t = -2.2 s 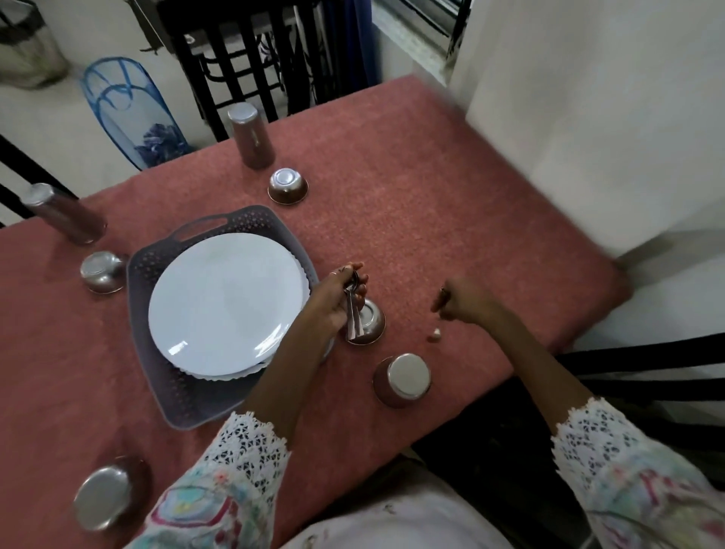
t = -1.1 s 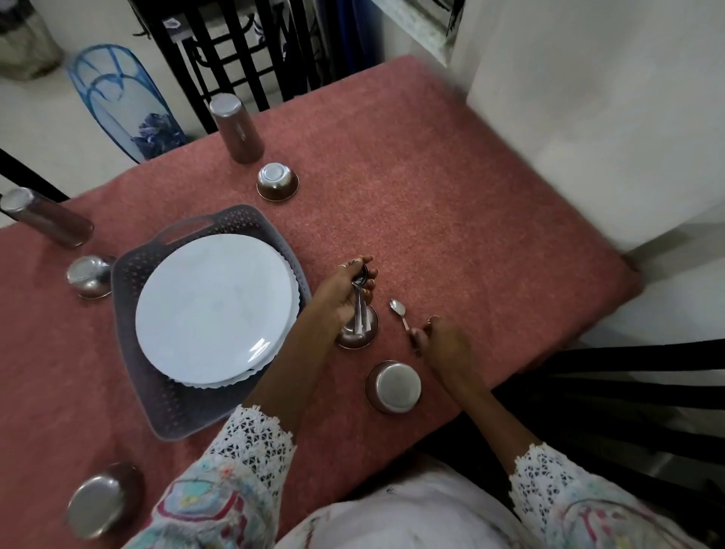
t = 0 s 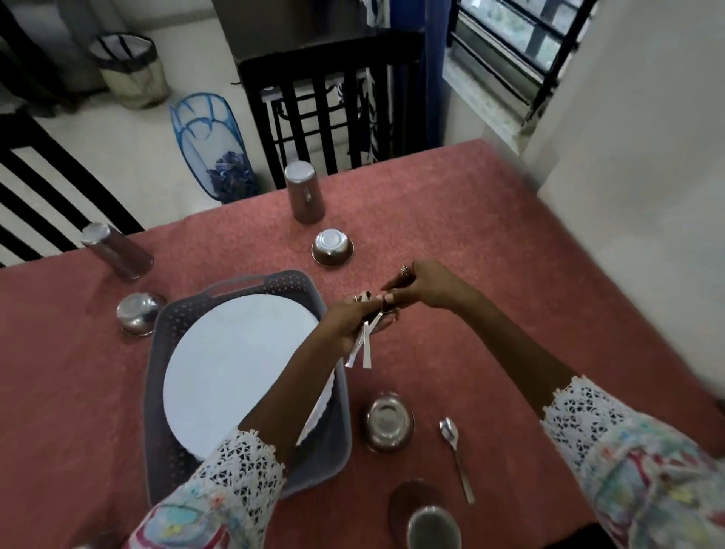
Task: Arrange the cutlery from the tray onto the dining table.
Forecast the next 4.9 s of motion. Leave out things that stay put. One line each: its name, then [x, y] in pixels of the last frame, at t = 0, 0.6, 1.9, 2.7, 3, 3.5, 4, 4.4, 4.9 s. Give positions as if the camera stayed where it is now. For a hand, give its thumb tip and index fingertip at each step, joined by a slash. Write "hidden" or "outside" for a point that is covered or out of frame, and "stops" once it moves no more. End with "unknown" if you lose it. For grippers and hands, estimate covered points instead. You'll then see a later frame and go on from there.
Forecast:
steel spoon: [373, 325] [363, 216] [359, 210] stops
steel spoon: hidden [345, 271] [45, 263] [72, 304] [79, 297] [83, 301] stops
steel spoon: [366, 335] [331, 274] [54, 351] [36, 418] [41, 419] [14, 465] outside outside outside
left hand: [379, 296]/[384, 298] [330, 240]/[338, 240] [46, 328]/[31, 318] [27, 397]/[17, 386] [31, 399]/[21, 389] outside/[6, 416] outside outside outside
right hand: [393, 293]/[389, 286] [363, 237]/[362, 235] [61, 264]/[66, 266] [71, 319]/[75, 314] [80, 311]/[86, 310] outside outside outside outside

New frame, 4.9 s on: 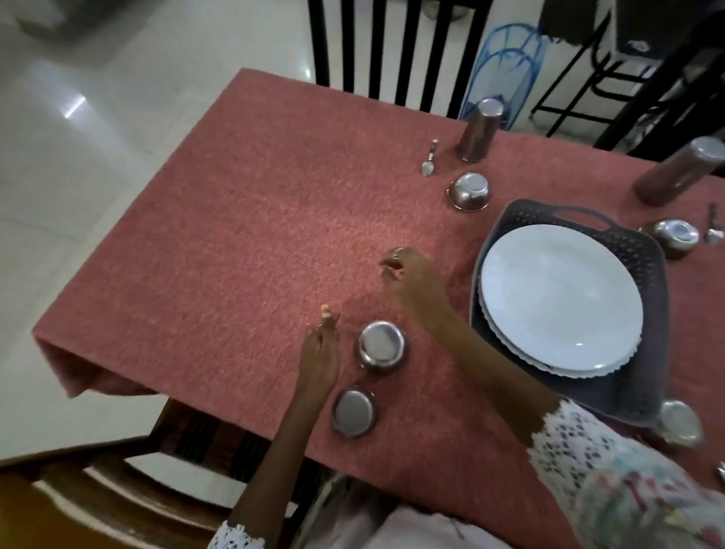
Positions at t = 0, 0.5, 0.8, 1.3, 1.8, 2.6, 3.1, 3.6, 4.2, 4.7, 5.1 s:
plain white plate: hidden hidden hidden hidden hidden hidden hidden hidden [690, 515] [706, 506] [706, 506]
plain white plate: [562, 298] [562, 298] [562, 298] [560, 297] [586, 265] outside outside outside outside outside outside
left hand: [324, 309]/[349, 310] [476, 268]/[491, 294] [486, 271]/[501, 299] [525, 277]/[514, 291] [560, 232]/[555, 252] outside outside outside outside outside outside
right hand: [386, 269]/[382, 263] [508, 333]/[519, 334] [514, 342]/[516, 327] [534, 362]/[524, 335] [613, 310]/[604, 292] outside outside outside outside outside outside

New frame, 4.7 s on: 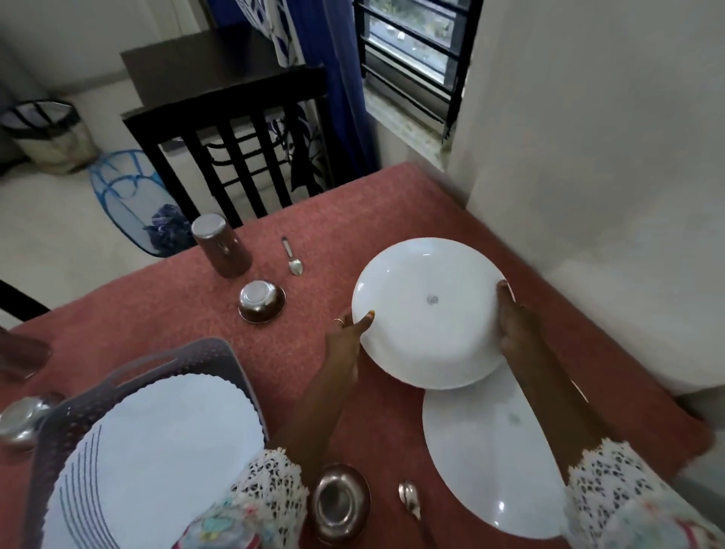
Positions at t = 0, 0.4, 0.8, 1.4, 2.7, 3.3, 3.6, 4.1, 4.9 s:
plain white plate: [432, 311] [381, 254] [370, 241] [368, 230] outside outside stops
scalloped white plate with stripes: [153, 475] [153, 475] [153, 475] [153, 475] [153, 475] [153, 475] [193, 469] [148, 474] outside
left hand: [373, 310]/[359, 309] [334, 249]/[320, 256] [323, 231]/[307, 235] [302, 231]/[292, 233] outside outside [0, 508]/[16, 498] outside/[45, 494] unknown
right hand: [496, 273]/[495, 302] [428, 219]/[436, 235] [416, 212]/[428, 225] [423, 203]/[426, 213] outside outside [189, 408]/[217, 376] [123, 401]/[147, 377] outside

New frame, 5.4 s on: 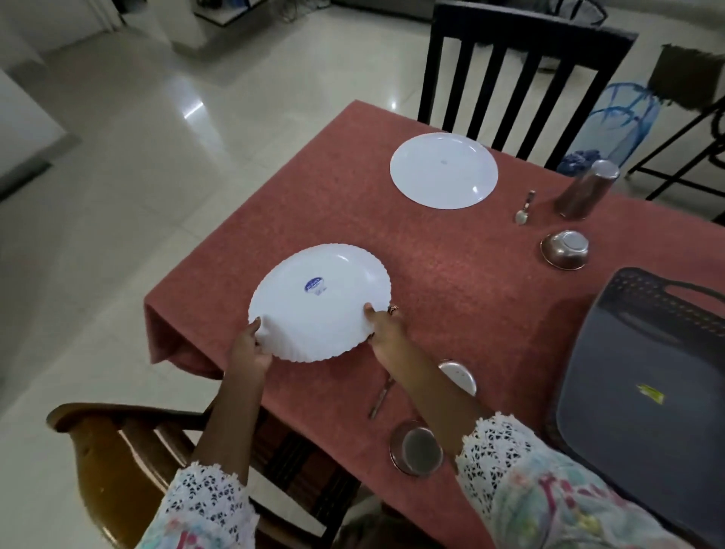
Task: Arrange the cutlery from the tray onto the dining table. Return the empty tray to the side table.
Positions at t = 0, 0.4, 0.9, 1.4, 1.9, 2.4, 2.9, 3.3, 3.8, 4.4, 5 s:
steel spoon: [382, 397] [382, 397] [390, 373] [392, 373] [390, 379] stops
grey plastic tray: [646, 402] [646, 402] [646, 402] [646, 402] [646, 402] [646, 402] [646, 402] [646, 402] [646, 402] [669, 398] [683, 410]
left hand: [264, 317]/[269, 317] [277, 322]/[261, 311] [382, 404]/[391, 365] [391, 396]/[395, 366] [618, 464]/[621, 445] outside outside outside outside [607, 375]/[575, 329] [525, 405]/[538, 393]
right hand: [360, 310]/[368, 305] [358, 337]/[352, 335] [435, 408]/[437, 364] [454, 406]/[453, 363] [587, 461]/[569, 426] outside outside outside outside outside outside

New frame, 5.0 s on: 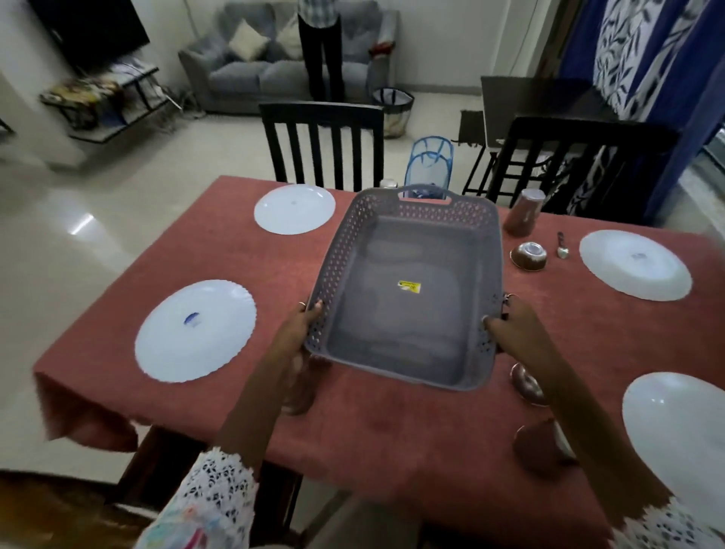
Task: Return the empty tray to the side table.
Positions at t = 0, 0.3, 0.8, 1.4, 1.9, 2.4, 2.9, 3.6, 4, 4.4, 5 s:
grey plastic tray: [408, 288] [294, 344] [164, 350] outside outside outside [117, 128] [264, 85] [337, 70] [417, 68] [508, 96]
left hand: [319, 311]/[327, 302] [184, 361]/[198, 336] [39, 370]/[54, 352] outside outside outside [97, 120]/[108, 123] [255, 75]/[262, 79] [335, 64]/[342, 68] [412, 62]/[418, 66] [492, 92]/[493, 99]
right hand: [482, 324]/[477, 312] [381, 377]/[382, 368] [232, 369]/[233, 365] outside/[16, 353] outside [21, 201]/[23, 201] [131, 144]/[136, 151] [269, 103]/[275, 105] [334, 91]/[332, 88] [409, 91]/[411, 92] [497, 115]/[497, 114]

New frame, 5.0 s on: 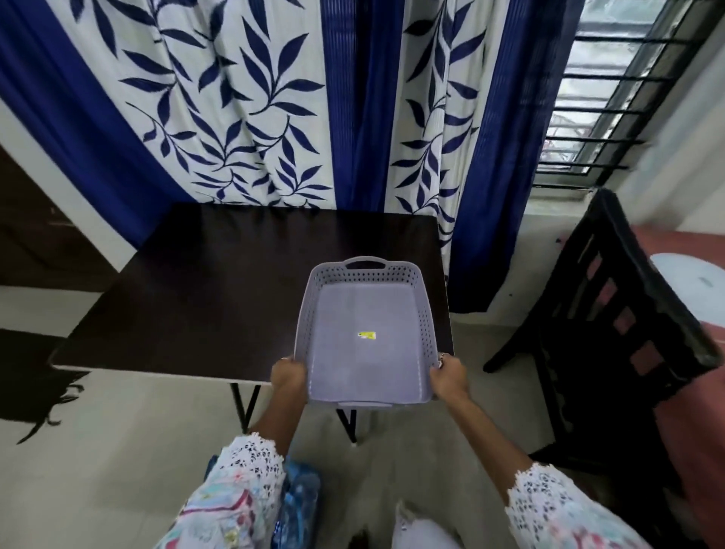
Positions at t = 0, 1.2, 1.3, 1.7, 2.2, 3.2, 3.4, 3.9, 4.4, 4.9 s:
grey plastic tray: [367, 333] [371, 249] [367, 255] [367, 255] hidden hidden hidden hidden hidden hidden
left hand: [298, 360]/[300, 359] [334, 272]/[325, 268] [352, 278]/[348, 276] [465, 323]/[459, 327] outside unknown
right hand: [437, 368]/[426, 366] [418, 276]/[429, 268] [419, 286]/[423, 280] [474, 341]/[479, 341] outside unknown

